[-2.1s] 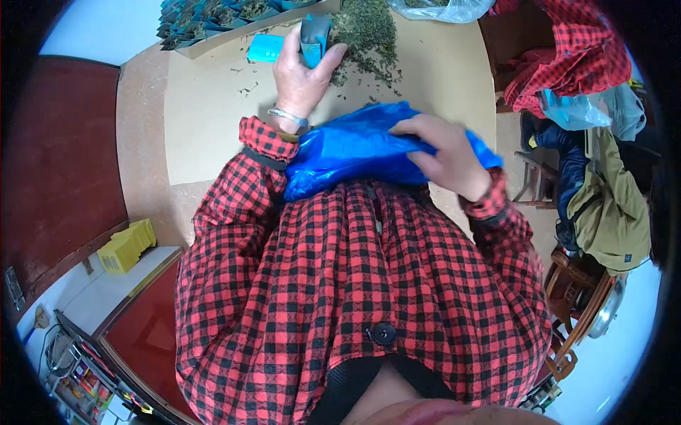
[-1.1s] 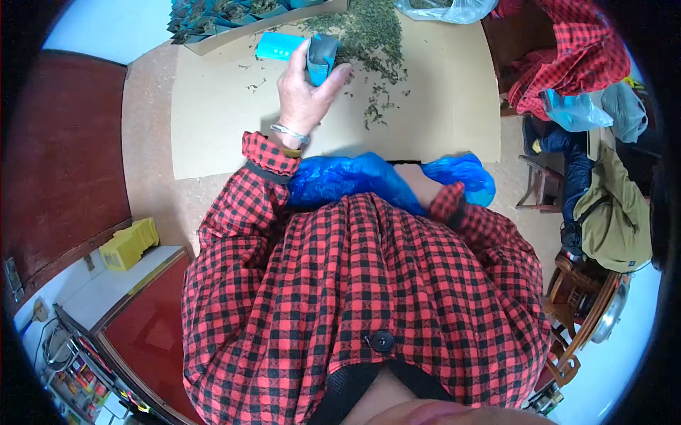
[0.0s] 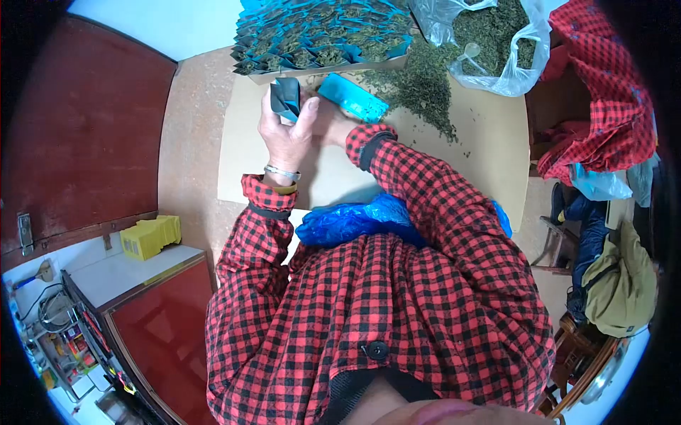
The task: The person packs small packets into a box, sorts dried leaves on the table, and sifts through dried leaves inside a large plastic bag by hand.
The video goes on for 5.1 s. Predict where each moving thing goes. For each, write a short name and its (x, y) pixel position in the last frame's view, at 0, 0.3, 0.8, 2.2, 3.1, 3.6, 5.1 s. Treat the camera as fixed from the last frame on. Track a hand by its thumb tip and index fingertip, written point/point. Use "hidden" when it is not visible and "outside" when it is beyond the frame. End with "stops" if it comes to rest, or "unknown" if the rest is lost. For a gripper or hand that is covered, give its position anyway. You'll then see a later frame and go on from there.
teal foil packet: (285, 99) (307, 96) (345, 99) (354, 108) (372, 101) (387, 95) (432, 71)
teal foil packet: (353, 98) (440, 108) (440, 108) (440, 85) (491, 108) (499, 123) (499, 123)
pile of loose dried leaves: (422, 87) (422, 87) (443, 63) (450, 94) (450, 94) (450, 94) (422, 50)
left hand: (306, 98)/(294, 89) (327, 99)/(312, 86) (368, 109)/(340, 79) (376, 120)/(348, 91) (394, 111)/(370, 84) (404, 107)/(385, 80) (447, 86)/(423, 54)
right hand: (299, 132)/(288, 113) (354, 135)/(347, 112) (381, 113)/(377, 93) (417, 102)/(425, 78) (493, 126)/(495, 109) (448, 135)/(481, 120) (444, 79)/(445, 69)

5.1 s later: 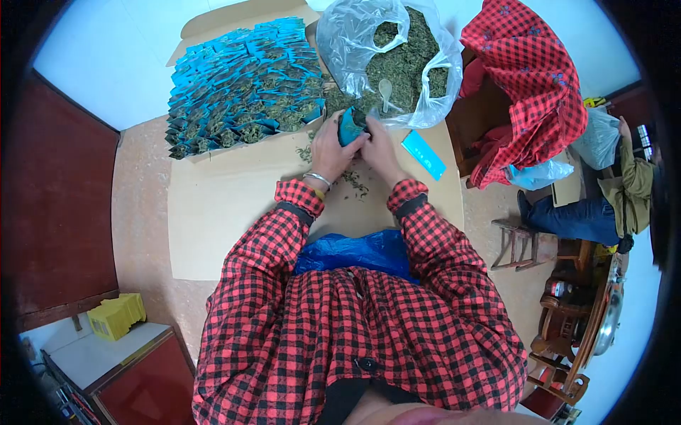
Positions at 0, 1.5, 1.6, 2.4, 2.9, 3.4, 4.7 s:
teal foil packet: (350, 126) (342, 128) (339, 127) (343, 110) (268, 150) (244, 137) hidden
teal foil packet: (424, 154) (424, 154) (424, 154) (424, 154) (424, 154) (424, 154) (350, 134)
pile of loose dried leaves: (338, 108) hidden hidden (333, 127) stops
left hand: (366, 137)/(341, 112) (350, 138)/(332, 112) (349, 136)/(329, 109) (352, 136)/(328, 110) (344, 131)/(332, 111) (342, 131)/(325, 114) (366, 147)/(358, 134)
right hand: (363, 129)/(364, 119) (343, 135)/(346, 126) (347, 129)/(350, 118) (367, 118)/(371, 106) (293, 164)/(283, 158) (264, 139)/(257, 136) (364, 160)/(362, 145)

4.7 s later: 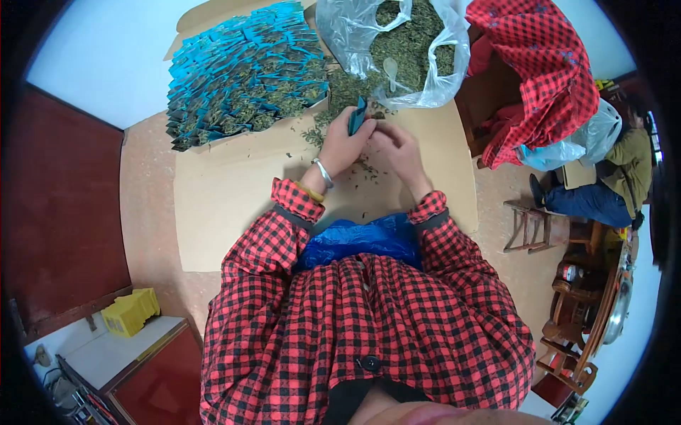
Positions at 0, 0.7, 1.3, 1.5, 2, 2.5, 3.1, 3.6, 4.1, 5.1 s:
teal foil packet: (358, 116) (355, 126) (354, 130) (359, 137) (353, 144) (345, 137) (361, 113) (357, 105) (361, 99) (374, 91)
pile of loose dried leaves: (343, 100) (343, 100) (343, 100) (343, 100) (347, 109) (341, 111) (373, 99) (347, 132) stops
left hand: (374, 127)/(365, 114) (363, 132)/(348, 107) (356, 137)/(343, 113) (361, 141)/(348, 117) (361, 140)/(343, 117) (363, 134)/(343, 111) (370, 119)/(349, 87) (367, 103)/(342, 78) (371, 101)/(344, 73) (364, 122)/(345, 85)
right hand: (373, 141)/(370, 126) (379, 132)/(370, 119) (364, 142)/(346, 129) (364, 148)/(345, 140) (358, 88)/(342, 80) (346, 114)/(340, 102) (392, 65)/(381, 59) (367, 116)/(373, 105) (382, 54)/(378, 61) (367, 97)/(367, 89)

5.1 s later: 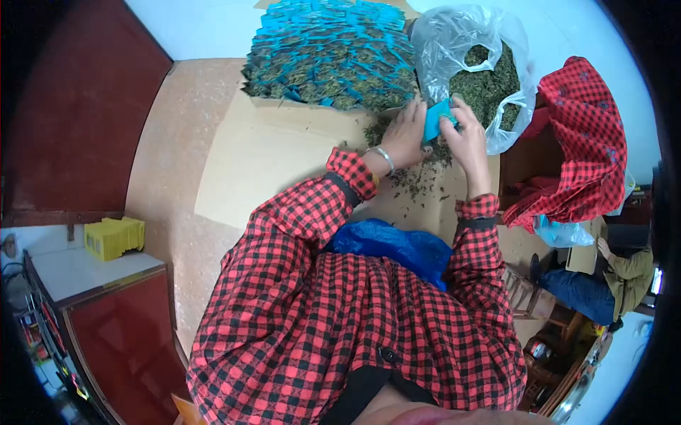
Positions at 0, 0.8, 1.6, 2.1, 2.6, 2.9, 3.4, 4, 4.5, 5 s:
teal foil packet: (437, 119) (410, 111) (386, 94) hidden hidden hidden hidden hidden hidden hidden
cardboard box of teal packets: (331, 58) (331, 58) (331, 58) (331, 58) (331, 58) (332, 53) (320, 52) (305, 50) stops
clear plastic bag of dried leaves: (475, 76) (475, 76) (475, 76) (475, 76) (475, 76) (475, 76) (480, 100) (480, 95) (475, 94) (473, 81)
pile of loose dried leaves: (410, 157) (410, 157) (410, 157) (410, 157) (410, 157) (410, 157) (410, 157) (410, 157) (451, 153) (414, 133)
left hand: (426, 143)/(424, 104) (379, 84)/(380, 51) (383, 71)/(381, 46) (386, 74)/(378, 41) (385, 158)/(388, 141) (348, 102)/(359, 111) (315, 95)/(327, 105) (422, 87)/(412, 74) (439, 132)/(434, 121) (397, 117)/(403, 130)
right hand: (441, 122)/(443, 116) (435, 119)/(438, 110) (386, 110)/(387, 88) (403, 131)/(426, 99) (439, 148)/(458, 140) (419, 115)/(430, 104) (444, 119)/(445, 109) (471, 119)/(471, 113) (482, 119)/(482, 114) (409, 149)/(404, 130)

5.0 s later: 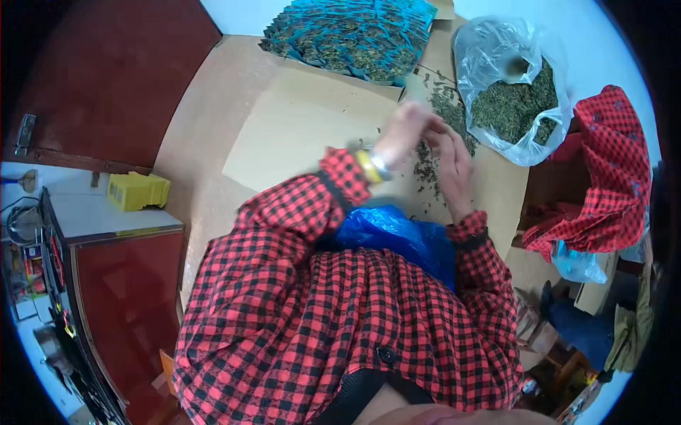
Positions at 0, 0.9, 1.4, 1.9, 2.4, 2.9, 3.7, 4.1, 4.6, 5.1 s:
clear plastic bag of dried leaves: (512, 90) (512, 90) (512, 90) (512, 90) (512, 90) (512, 90) (512, 90) (510, 96) (508, 99) (516, 125)
pile of loose dried leaves: (442, 117) (448, 136) (430, 137) (445, 143) (445, 143) (446, 147) (447, 142) (453, 146) (450, 139) (450, 145)
left hand: (430, 106)/(435, 121) (342, 112)/(341, 96) (430, 143)/(419, 105) (444, 97)/(429, 71) (437, 88)/(428, 67) (445, 90)/(443, 79) (446, 105)/(453, 93) (469, 96)/(487, 89) (471, 86)/(465, 79) (457, 97)/(451, 100)
right hand: (438, 140)/(435, 122) (381, 127)/(401, 108) (430, 73)/(441, 61) (439, 57)/(444, 47) (423, 43)/(427, 34) (449, 99)/(453, 84) (466, 138)/(472, 125) (509, 167)/(513, 161) (466, 133)/(467, 121) (468, 118)/(464, 114)

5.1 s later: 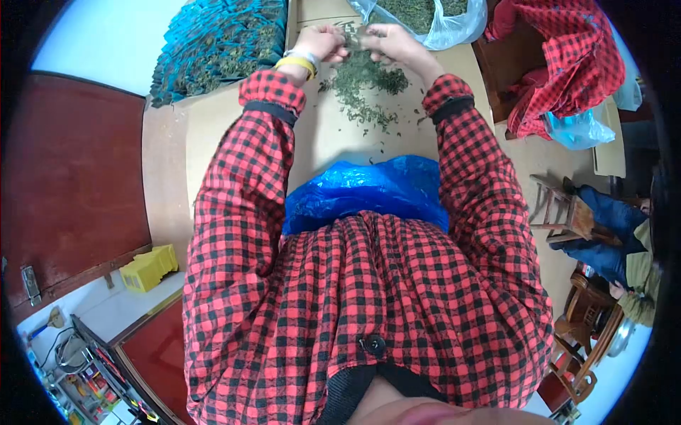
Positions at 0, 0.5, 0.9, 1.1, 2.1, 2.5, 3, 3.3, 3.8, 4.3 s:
left hand: (343, 29)/(343, 35) (351, 68)/(349, 62) (340, 106)/(337, 90) (340, 91)/(337, 80) (335, 62)/(333, 63) (335, 66)/(336, 67) (333, 70)/(333, 73) (332, 101)/(334, 105) (343, 148)/(347, 148) (363, 44)/(357, 46)
right hand: (364, 41)/(362, 39) (369, 82)/(364, 65) (361, 89)/(358, 67) (376, 87)/(365, 76) (368, 61)/(362, 51) (379, 57)/(371, 47) (403, 66)/(400, 59) (407, 70)/(402, 66) (416, 102)/(417, 99) (412, 93)/(408, 91)

